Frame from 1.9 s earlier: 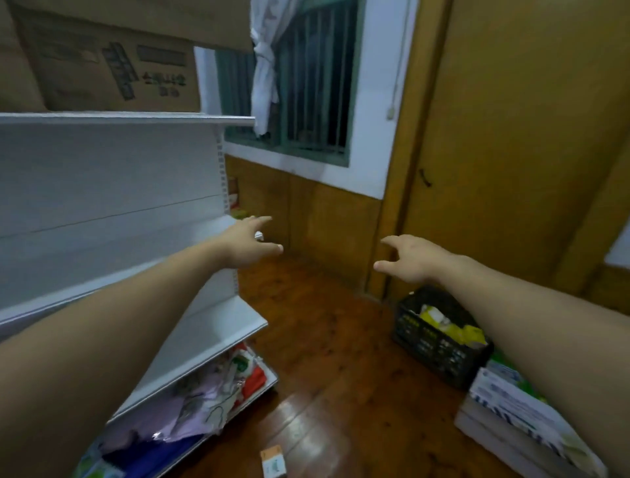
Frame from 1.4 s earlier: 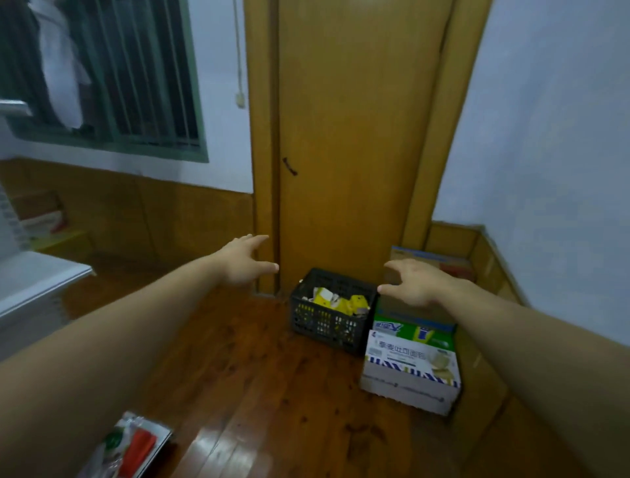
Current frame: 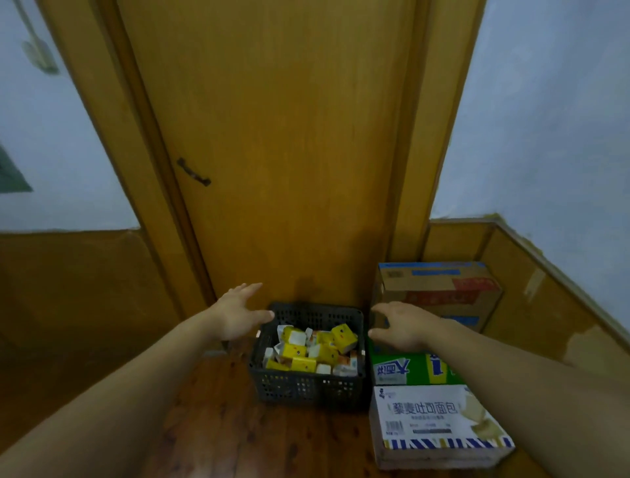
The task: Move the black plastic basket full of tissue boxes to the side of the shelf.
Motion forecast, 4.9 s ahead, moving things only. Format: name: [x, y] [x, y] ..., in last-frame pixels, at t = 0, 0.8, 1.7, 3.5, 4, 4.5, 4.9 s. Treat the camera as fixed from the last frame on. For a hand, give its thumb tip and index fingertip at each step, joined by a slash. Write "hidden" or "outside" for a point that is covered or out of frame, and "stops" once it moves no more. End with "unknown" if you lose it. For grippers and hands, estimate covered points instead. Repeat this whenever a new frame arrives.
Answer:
black plastic basket: [310, 357] [310, 357] [312, 356] [293, 341] [294, 338] [243, 408] outside
left hand: [275, 309]/[261, 279] [313, 283]/[300, 265] [281, 354]/[273, 338] [218, 332]/[214, 328] unknown
right hand: [365, 329]/[371, 303] [364, 292]/[370, 278] [346, 358]/[353, 344] [363, 315]/[363, 309] [389, 297]/[386, 287] [366, 349]/[360, 329] [320, 422]/[311, 401]

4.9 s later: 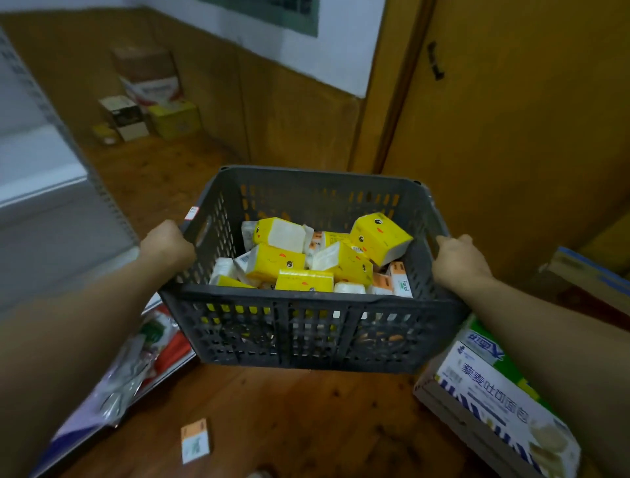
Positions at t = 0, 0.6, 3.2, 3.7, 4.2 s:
black plastic basket: [313, 271] [238, 346] [250, 360] [234, 377] [213, 379]
left hand: [185, 251]/[181, 242] [76, 365]/[73, 356] unknown
right hand: [440, 254]/[439, 244] [343, 305]/[342, 290] [302, 323]/[296, 312] [288, 335]/[282, 328] [233, 355]/[235, 339]

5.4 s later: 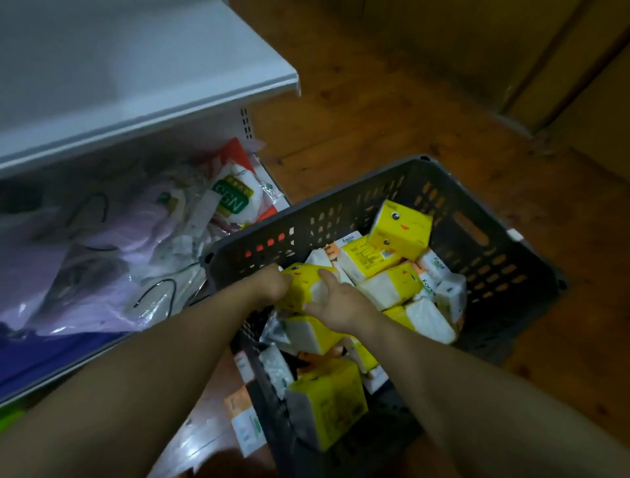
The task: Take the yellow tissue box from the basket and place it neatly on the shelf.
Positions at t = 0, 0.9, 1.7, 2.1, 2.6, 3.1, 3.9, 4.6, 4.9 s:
yellow tissue pack: [305, 286] outside hidden hidden hidden hidden outside outside outside

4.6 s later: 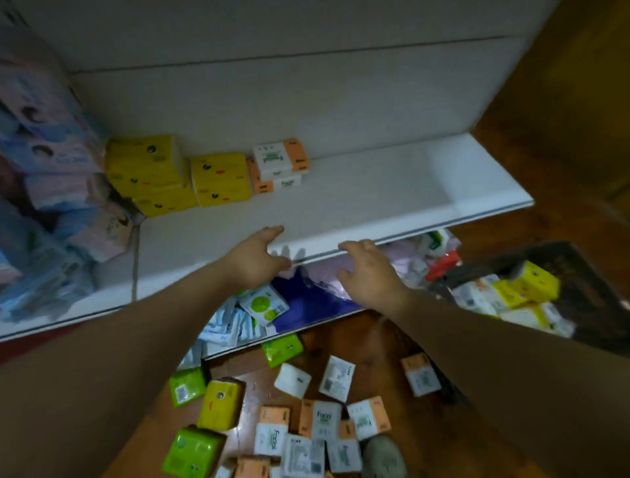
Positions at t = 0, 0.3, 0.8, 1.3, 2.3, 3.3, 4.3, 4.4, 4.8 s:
yellow tissue pack: [537, 282] [537, 282] [537, 282] [537, 282] [544, 279] outside [305, 286] [288, 267] [238, 190]
left hand: [293, 258]/[284, 220] [439, 336]/[441, 297] outside outside/[613, 297] [548, 284]/[526, 280] outside [257, 314]/[250, 271] [247, 294]/[237, 257] [212, 221]/[208, 193]
right hand: [340, 269]/[339, 244] [492, 364]/[495, 340] outside outside [546, 291]/[547, 286] outside [330, 294]/[331, 238] [314, 277]/[318, 226] [269, 217]/[262, 177]

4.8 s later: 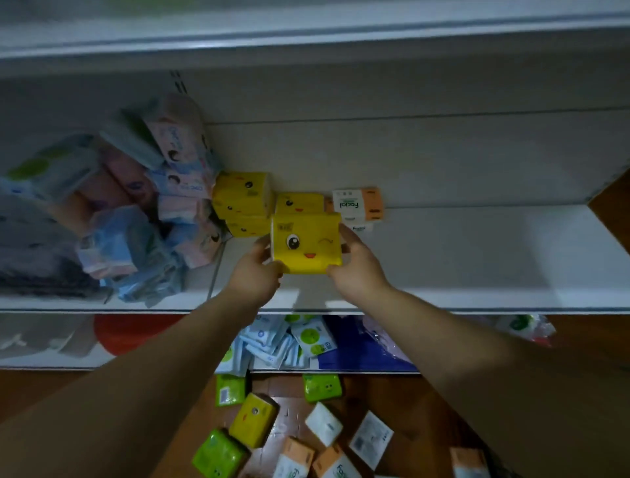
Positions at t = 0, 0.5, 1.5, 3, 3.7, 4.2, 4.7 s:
yellow tissue pack: [306, 242] [296, 207] [294, 194] stops
left hand: [280, 263]/[283, 236] [268, 221]/[269, 216] [346, 346]/[354, 305] outside outside outside/[628, 442] outside
right hand: [330, 267]/[333, 228] [301, 226]/[314, 202] [396, 366]/[410, 331] outside outside outside outside

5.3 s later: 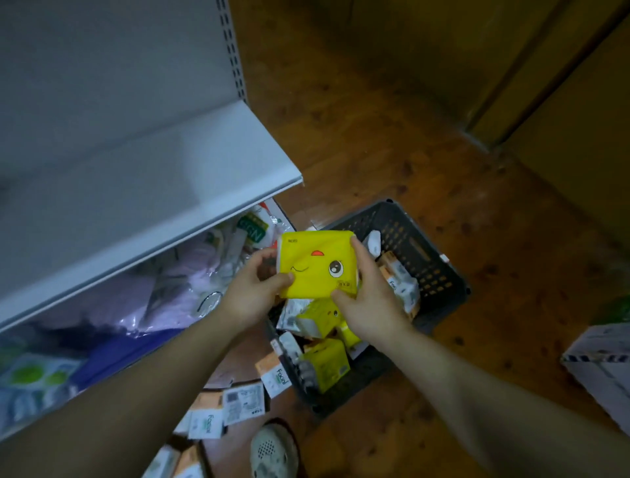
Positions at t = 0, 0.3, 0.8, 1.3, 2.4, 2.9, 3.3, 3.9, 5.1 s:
yellow tissue pack: [317, 264] [297, 286] [85, 361] outside outside outside outside outside hidden
left hand: [291, 275]/[288, 254] [263, 299]/[250, 275] [33, 415]/outside outside outside outside outside outside [327, 349]/[322, 319]
right hand: [331, 285]/[351, 231] [319, 316]/[333, 253] [104, 405]/[101, 312] outside outside outside outside [66, 471]/[120, 402] [365, 350]/[379, 325]

